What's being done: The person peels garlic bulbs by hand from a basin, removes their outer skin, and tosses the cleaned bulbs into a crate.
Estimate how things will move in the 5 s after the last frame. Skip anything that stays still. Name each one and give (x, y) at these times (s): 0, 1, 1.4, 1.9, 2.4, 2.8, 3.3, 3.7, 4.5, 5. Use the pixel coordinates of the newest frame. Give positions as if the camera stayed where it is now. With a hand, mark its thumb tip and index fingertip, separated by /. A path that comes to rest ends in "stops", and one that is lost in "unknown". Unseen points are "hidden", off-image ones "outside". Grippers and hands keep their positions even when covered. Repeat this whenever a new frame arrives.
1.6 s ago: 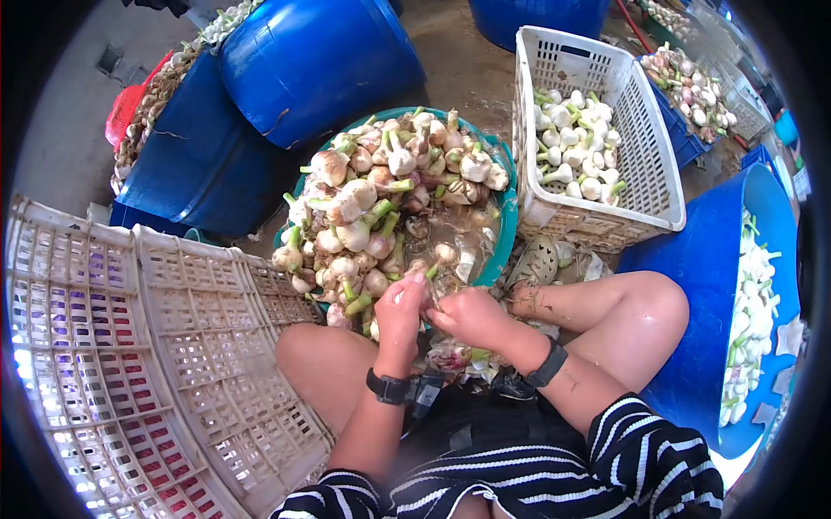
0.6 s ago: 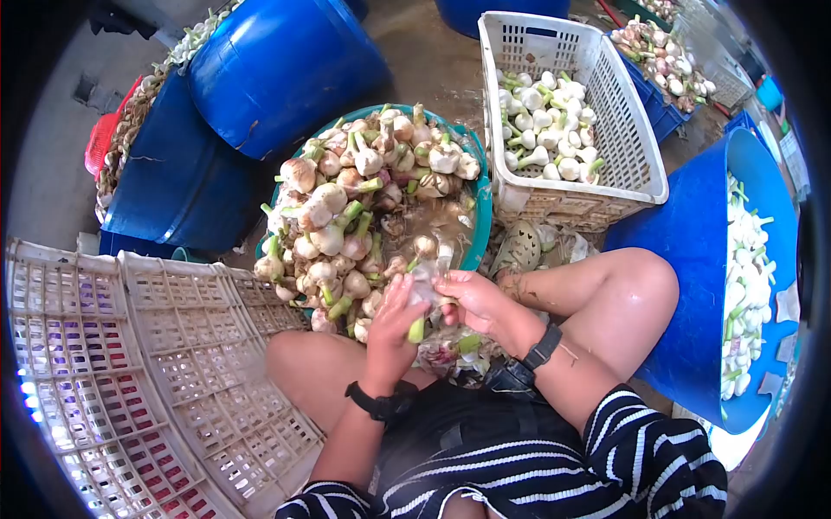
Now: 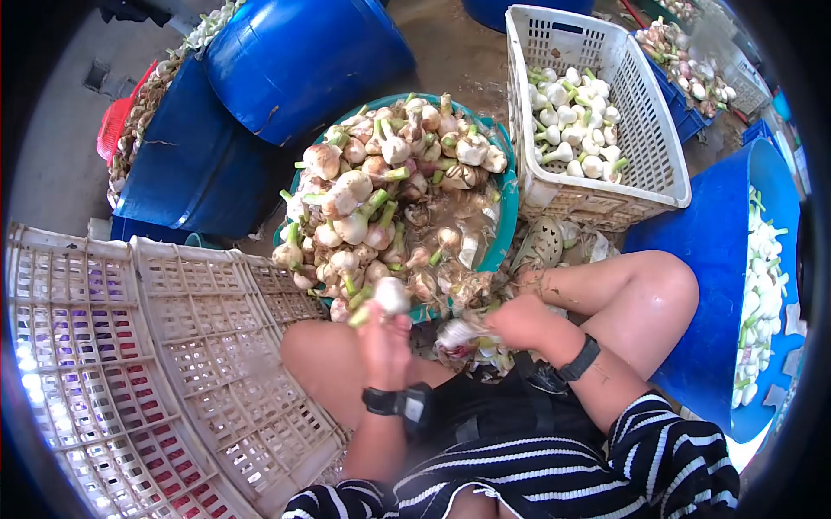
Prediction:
garlic bulb with green stem: (422, 283) (418, 260) (438, 286) (461, 294) (411, 282) (732, 291) hidden hidden hidden hidden
garlic bulb with green stem: hidden hidden hidden hidden hidden (420, 278) (429, 255) (438, 277) (413, 268) (431, 285)
left hand: (370, 299)/(379, 294) (398, 258)/(410, 259) (428, 262)/(438, 255) (451, 301)/(468, 277) (386, 273)/(393, 277) (365, 277)/(388, 273) (422, 245)/(425, 245) (421, 260)/(436, 248) (391, 269)/(407, 262) (393, 264)/(413, 280)
right hand: (491, 330)/(500, 322) (435, 256)/(439, 270) (450, 290)/(455, 295) (466, 271)/(461, 280) (471, 304)/(480, 294) (544, 164)/(474, 167) (439, 262)/(444, 274) (457, 274)/(446, 290) (495, 284)/(481, 281) (440, 312)/(438, 280)

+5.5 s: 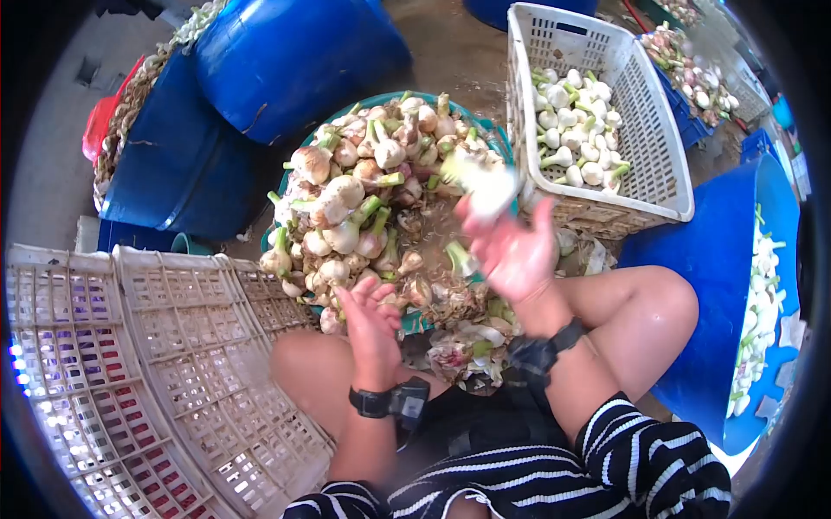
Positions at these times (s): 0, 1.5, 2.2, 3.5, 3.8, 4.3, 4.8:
garlic bulb with green stem: hidden (444, 315) (444, 328) (413, 319) (633, 351) hidden hidden
garlic bulb with green stem: hidden hidden (416, 293) (416, 293) (416, 293) (394, 301) (421, 314)
left hand: (334, 286)/(376, 280) (419, 344)/(431, 321) (448, 316)/(425, 296) (414, 338)/(403, 298) (346, 303)/(335, 281) (371, 299)/(388, 288) (405, 301)/(421, 290)
right hand: (538, 190)/(483, 190) (453, 291)/(439, 290) (463, 283)/(456, 295) (486, 294)/(485, 287) (602, 260)/(493, 278) (397, 279)/(401, 277) (442, 300)/(437, 315)

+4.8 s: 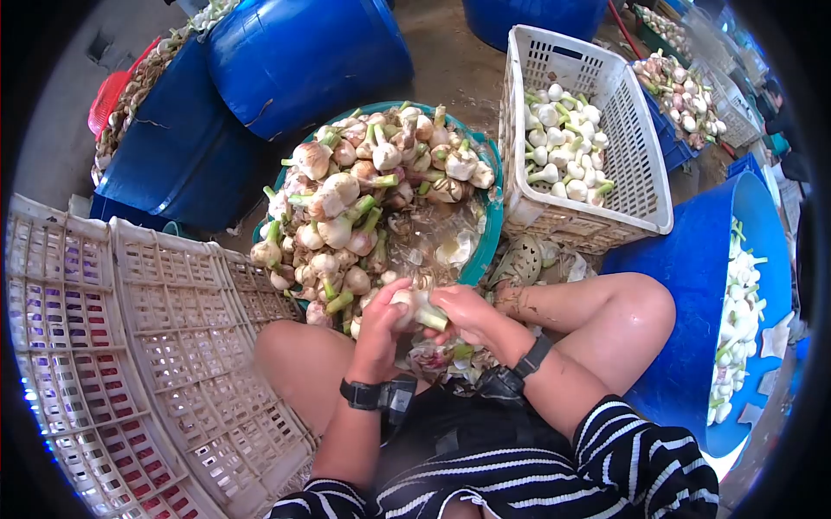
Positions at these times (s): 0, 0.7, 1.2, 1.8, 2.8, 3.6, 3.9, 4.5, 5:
garlic bulb with green stem: (408, 306) (408, 301) (370, 316) (381, 324) (501, 243) hidden hidden hidden hidden
garlic bulb with green stem: hidden hidden hidden hidden (322, 264) (397, 307) (405, 310) (389, 291) (393, 309)
left hand: (394, 290)/(410, 282) (382, 301)/(395, 293) (357, 302)/(375, 297) (355, 296)/(366, 305) (333, 254)/(310, 249) (399, 308)/(398, 278) (414, 300)/(415, 286) (375, 295)/(372, 287) (359, 288)/(370, 291)
right hand: (428, 294)/(423, 308) (478, 318)/(464, 317) (475, 307)/(491, 302) (457, 343)/(479, 330) (537, 217)/(499, 206) (420, 301)/(419, 311) (424, 304)/(417, 301) (452, 354)/(444, 344) (462, 338)/(460, 331)

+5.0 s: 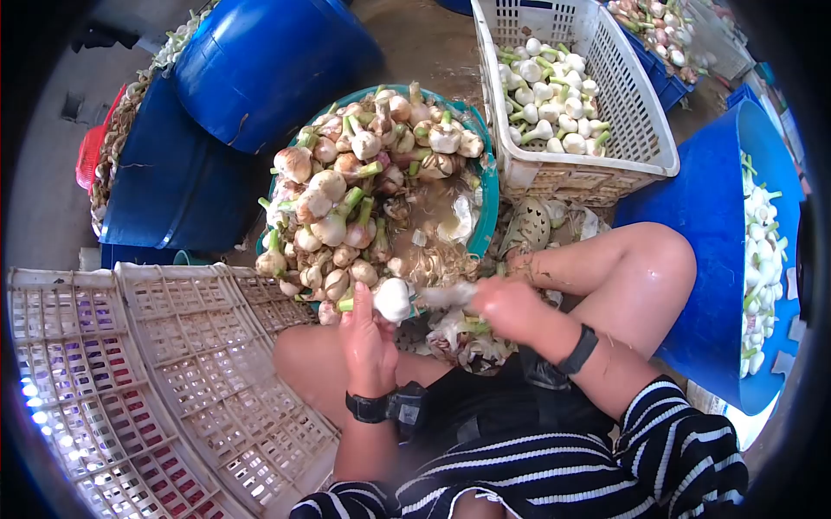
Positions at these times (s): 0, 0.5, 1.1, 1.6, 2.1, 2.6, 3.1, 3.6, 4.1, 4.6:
garlic bulb with green stem: (392, 298) (500, 108) hidden hidden hidden hidden hidden hidden hidden hidden
garlic bulb with green stem: hidden (380, 290) (380, 286) (401, 294) (415, 286) (408, 294) hidden hidden hidden hidden
large garlic bulb with green stem: (327, 187) (327, 187) (327, 187) (327, 187) (327, 187) (327, 187) (323, 215) (405, 289) (421, 284) (396, 305)
left hand: (354, 284)/(366, 285) (299, 308)/(327, 295) (363, 260)/(379, 264) (389, 274)/(405, 280) (406, 291)/(404, 274) (375, 275)/(395, 275) (331, 199)/(315, 191) (392, 270)/(406, 263) (411, 300)/(416, 277) (361, 281)/(393, 272)
right hand: (470, 317)/(467, 310) (492, 151)/(440, 161) (392, 291)/(403, 298) (416, 291)/(411, 296) (435, 264)/(422, 276) (447, 280)/(443, 261) (446, 254)/(434, 247) (426, 278)/(423, 293) (444, 269)/(432, 282) (480, 266)/(465, 270)

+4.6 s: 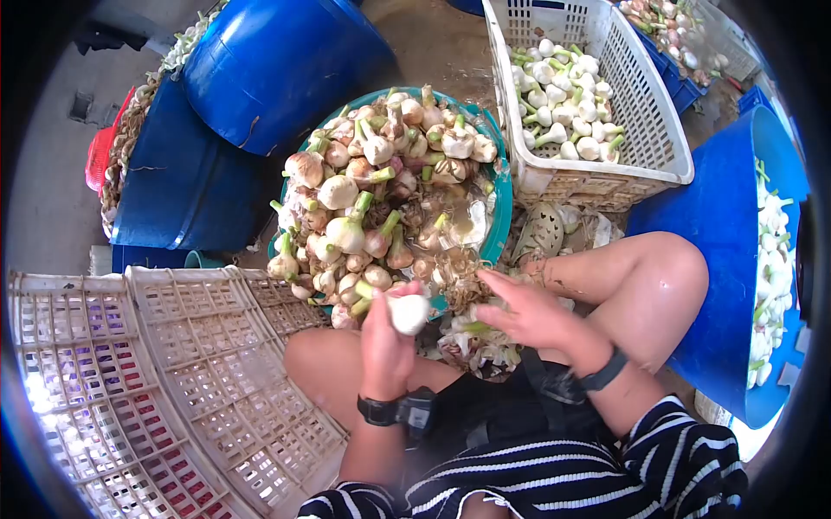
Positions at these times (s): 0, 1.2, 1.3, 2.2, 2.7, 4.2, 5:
large garlic bulb with thick green stem: (344, 235) (422, 305) (420, 305) (371, 310) (588, 48) hidden hidden
garlic bulb with green stem: (434, 239) (434, 239) (434, 239) (434, 239) (435, 228) (453, 281) (406, 290)
left hand: (372, 289)/(405, 280) (421, 294)/(422, 276) (417, 295)/(421, 270) (354, 296)/(376, 290) (311, 243)/(350, 206) (448, 310)/(450, 283) (376, 286)/(399, 286)
right hand: (493, 277)/(477, 279) (444, 309)/(457, 316) (447, 296)/(453, 321) (606, 228)/(585, 211) (433, 227)/(435, 216) (457, 272)/(449, 283) (439, 294)/(443, 283)

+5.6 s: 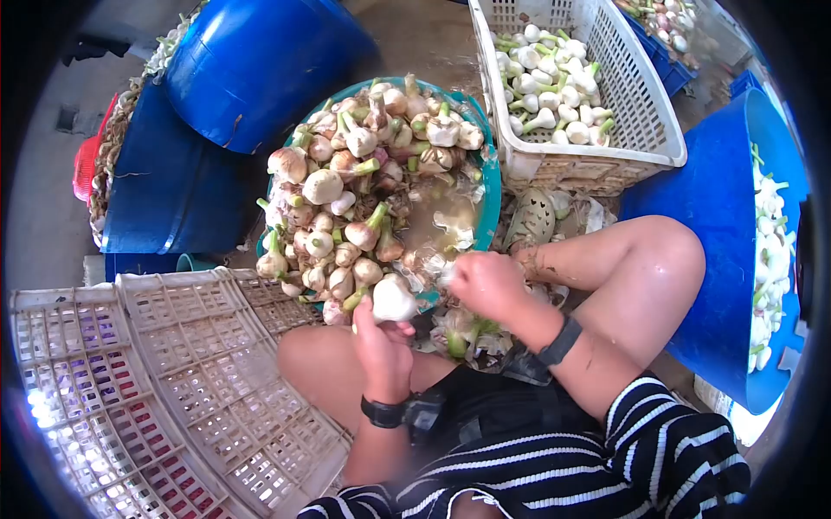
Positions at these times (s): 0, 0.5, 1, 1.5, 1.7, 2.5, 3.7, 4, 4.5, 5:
garlic bulb with green stem: (392, 300) (391, 287) (435, 218) hidden hidden hidden hidden hidden hidden hidden
garlic bulb with green stem: (362, 234) (362, 234) (362, 234) (363, 267) (388, 282) (400, 300) (369, 299) (411, 313) (465, 217) (454, 271)
left hand: (368, 295)/(380, 298) (371, 291)/(388, 285) (331, 297)/(362, 291) (336, 276)/(354, 272) (362, 268)/(380, 264) (385, 282)/(400, 272) (359, 295)/(376, 287) (385, 298)/(390, 303) (365, 277)/(417, 264) (416, 251)/(458, 244)
right hand: (453, 281)/(462, 278) (415, 294)/(424, 291) (452, 195)/(406, 209) (370, 279)/(382, 272) (399, 301)/(413, 305) (422, 290)/(421, 298) (549, 250)/(534, 242) (415, 297)/(411, 281) (492, 233)/(483, 241) (474, 302)/(459, 315)

